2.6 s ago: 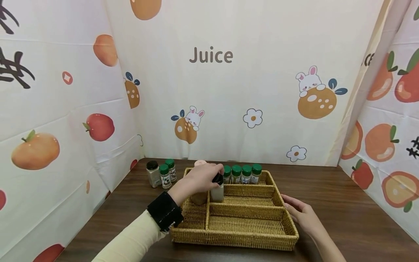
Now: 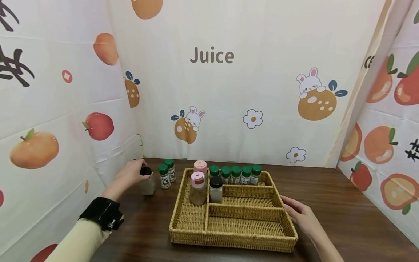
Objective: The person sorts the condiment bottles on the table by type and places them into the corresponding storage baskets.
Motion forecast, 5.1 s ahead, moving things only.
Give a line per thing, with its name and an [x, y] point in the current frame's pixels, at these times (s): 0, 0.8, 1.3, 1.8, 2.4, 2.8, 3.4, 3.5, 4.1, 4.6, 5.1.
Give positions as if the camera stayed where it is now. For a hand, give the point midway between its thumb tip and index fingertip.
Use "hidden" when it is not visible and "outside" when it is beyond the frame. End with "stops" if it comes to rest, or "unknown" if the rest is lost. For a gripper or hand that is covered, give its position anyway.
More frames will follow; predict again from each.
black-capped jar of beige seasoning: [147, 181] [171, 188] [211, 191] [229, 183] [230, 188] stops
left hand: [147, 174] [170, 180] [211, 183] [231, 175] [233, 181] [231, 179] [185, 162] [177, 161] [161, 170] stops

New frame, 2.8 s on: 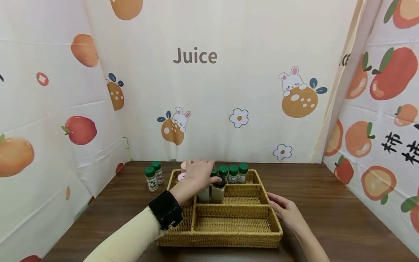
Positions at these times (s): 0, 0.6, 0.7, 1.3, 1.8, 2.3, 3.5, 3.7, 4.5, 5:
green-capped spice bottle: [151, 179] [151, 179] [151, 179] [151, 179] [151, 179] [149, 179] [171, 160] [179, 157] [219, 151] [237, 154]
left hand: [217, 178] [171, 163] [163, 163] [147, 173] [148, 174] [149, 172] [174, 153] [183, 149] [223, 144] [242, 146]

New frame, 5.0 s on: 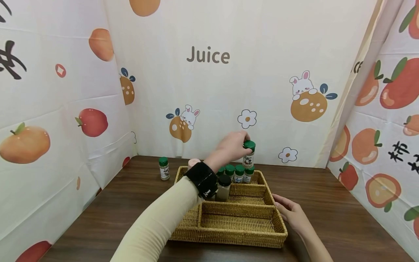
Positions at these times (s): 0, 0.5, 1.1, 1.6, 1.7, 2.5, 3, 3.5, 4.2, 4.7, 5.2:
green-capped spice bottle: [248, 154] [258, 159] [260, 165] [259, 167] [259, 169] [258, 174] stops
green-capped spice bottle: [164, 169] [164, 169] [164, 169] [164, 169] [164, 169] [164, 169] [164, 169] [164, 169] [164, 169] [166, 164] [176, 143]
left hand: [251, 147] [261, 152] [263, 159] [261, 161] [261, 163] [256, 165] [249, 151] [209, 132] [166, 157] [165, 159] [175, 135]

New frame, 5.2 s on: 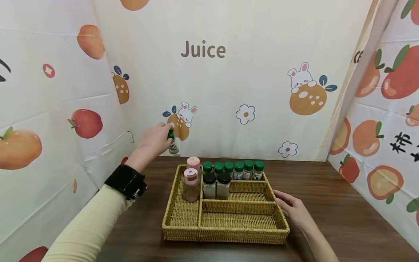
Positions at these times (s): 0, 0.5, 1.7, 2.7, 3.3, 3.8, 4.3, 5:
green-capped spice bottle: [172, 143] [189, 141] [214, 158] [216, 159] [218, 157] [231, 156] [249, 161] [258, 168]
left hand: [171, 134] [190, 134] [216, 152] [219, 153] [222, 149] [234, 149] [254, 155] [262, 162]

